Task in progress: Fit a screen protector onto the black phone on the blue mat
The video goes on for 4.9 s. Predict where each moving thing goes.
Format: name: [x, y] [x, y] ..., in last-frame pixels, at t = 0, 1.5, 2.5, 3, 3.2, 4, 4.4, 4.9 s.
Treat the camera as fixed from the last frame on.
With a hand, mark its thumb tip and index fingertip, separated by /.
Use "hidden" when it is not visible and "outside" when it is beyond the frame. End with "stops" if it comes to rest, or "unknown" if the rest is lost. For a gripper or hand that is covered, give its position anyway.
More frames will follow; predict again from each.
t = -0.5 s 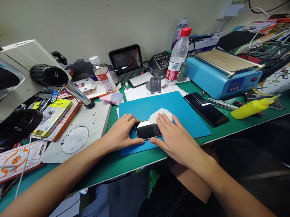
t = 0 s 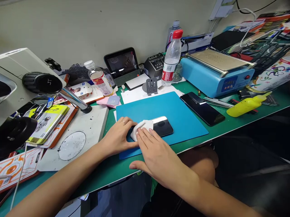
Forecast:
black smartphone with silver frame: [155, 128] [155, 126] [148, 130] stops
white cleaning wipe: [142, 128] [146, 131] [154, 120] [159, 117] [159, 124] [157, 118] [158, 118] [157, 121]
right hand: [128, 165]/[136, 133] [137, 153]/[143, 138] [147, 137]/[155, 131] [150, 136]/[155, 124] [150, 144]/[157, 132] [152, 128]/[158, 127] [153, 129]/[159, 127] [151, 135]/[159, 130]

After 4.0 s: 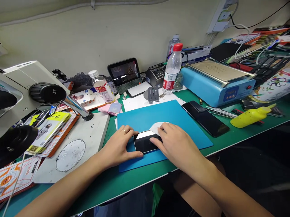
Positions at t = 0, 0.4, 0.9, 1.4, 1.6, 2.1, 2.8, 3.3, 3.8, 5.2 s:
black smartphone with silver frame: [150, 139] [151, 140] [150, 140] [150, 140] [149, 139] [150, 140] [145, 141] [144, 142] [142, 143] [145, 142]
white cleaning wipe: [158, 127] [160, 128] [159, 131] [161, 134] [154, 128] [160, 132] [147, 130] [146, 130] [145, 132] [155, 135]
right hand: [153, 139]/[160, 137] [154, 139]/[160, 137] [153, 146]/[160, 140] [154, 151]/[161, 142] [148, 142]/[157, 136] [154, 147]/[161, 139] [143, 146]/[150, 138] [145, 142]/[150, 137] [144, 143]/[147, 139] [152, 153]/[152, 144]

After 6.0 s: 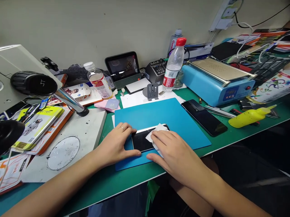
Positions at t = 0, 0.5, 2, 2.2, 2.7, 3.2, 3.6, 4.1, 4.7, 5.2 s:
white cleaning wipe: [156, 133] [152, 136] [152, 135] [149, 132] [152, 128] [160, 128] [160, 131] [160, 134] [156, 130] [168, 139]
right hand: [145, 154]/[148, 138] [144, 155]/[146, 135] [144, 152]/[146, 135] [143, 146]/[145, 133] [144, 149]/[146, 133] [149, 145]/[153, 131] [150, 146]/[155, 132] [150, 143]/[155, 132] [151, 140]/[152, 132] [159, 151]/[158, 140]

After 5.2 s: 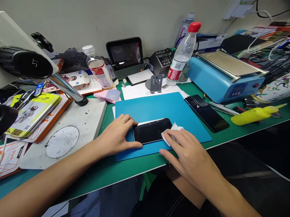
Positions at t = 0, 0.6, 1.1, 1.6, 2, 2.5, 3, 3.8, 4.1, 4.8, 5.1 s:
black smartphone with silver frame: [152, 131] [150, 131] [148, 131] [150, 130] [151, 132] [158, 131] [145, 132] [145, 131] [155, 129] [151, 130] [149, 131]
white cleaning wipe: [171, 133] [164, 127] [164, 128] [173, 129] [182, 123] [175, 137] [154, 128] [145, 122] [131, 133] [166, 123] [162, 117]
left hand: [142, 145]/[137, 126] [143, 144]/[138, 126] [142, 144]/[138, 126] [142, 144]/[139, 126] [141, 143]/[140, 127] [141, 146]/[139, 126] [139, 147]/[139, 119] [139, 146]/[139, 116] [140, 154]/[140, 116] [141, 146]/[135, 125] [142, 145]/[136, 125]
right hand: [161, 145]/[161, 133] [157, 143]/[155, 135] [158, 142]/[155, 134] [161, 141]/[157, 133] [153, 145]/[158, 122] [141, 174]/[145, 135] [139, 160]/[145, 125] [138, 145]/[147, 118] [123, 164]/[132, 131] [164, 129]/[176, 107] [150, 145]/[154, 115]

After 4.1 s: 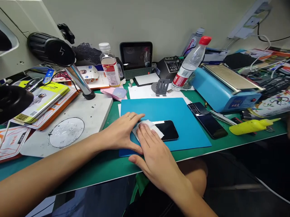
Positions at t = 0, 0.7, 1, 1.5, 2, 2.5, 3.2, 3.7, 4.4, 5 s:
black smartphone with silver frame: [161, 130] [156, 131] [155, 132] [142, 116] [142, 119] [150, 129] stops
white cleaning wipe: [148, 128] [174, 124] [177, 116] stops
left hand: [144, 152]/[147, 116] [146, 145]/[140, 124] [147, 144]/[142, 124] [147, 130]/[142, 98] [148, 141]/[145, 97] [150, 153]/[154, 108] [150, 153]/[152, 106] stops
right hand: [128, 160]/[137, 130] [169, 131]/[181, 112] [154, 145]/[161, 116] [138, 134]/[140, 111] [149, 132]/[148, 98] [154, 142]/[146, 101] [151, 140]/[145, 102] [151, 138]/[145, 102] [148, 136]/[142, 101] [151, 137]/[140, 102]

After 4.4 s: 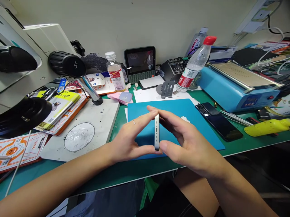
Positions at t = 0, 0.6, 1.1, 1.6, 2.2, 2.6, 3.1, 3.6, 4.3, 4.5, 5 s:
black smartphone with silver frame: [157, 131] [158, 133] [158, 132] [157, 131] [157, 130] [157, 130] [155, 130] [155, 130] [148, 131] stops
clear glass screen protector: hidden hidden hidden hidden hidden [161, 132] [160, 132] [160, 131] [153, 131] [153, 131] [159, 131]
left hand: [159, 155]/[158, 110] [160, 157]/[159, 112] [160, 156]/[159, 112] [160, 155]/[158, 111] [160, 153]/[158, 110] [160, 151]/[158, 110] [159, 151]/[154, 109] [158, 149]/[153, 109] [155, 146]/[150, 112] [156, 147]/[149, 112] [158, 149]/[151, 112]
right hand: [157, 140]/[149, 106] [160, 141]/[148, 107] [159, 141]/[149, 107] [158, 139]/[149, 107] [160, 138]/[147, 110] [160, 138]/[147, 107] [162, 140]/[152, 103] [163, 138]/[153, 108] [159, 143]/[151, 110] [156, 152]/[153, 109] [158, 152]/[153, 115]

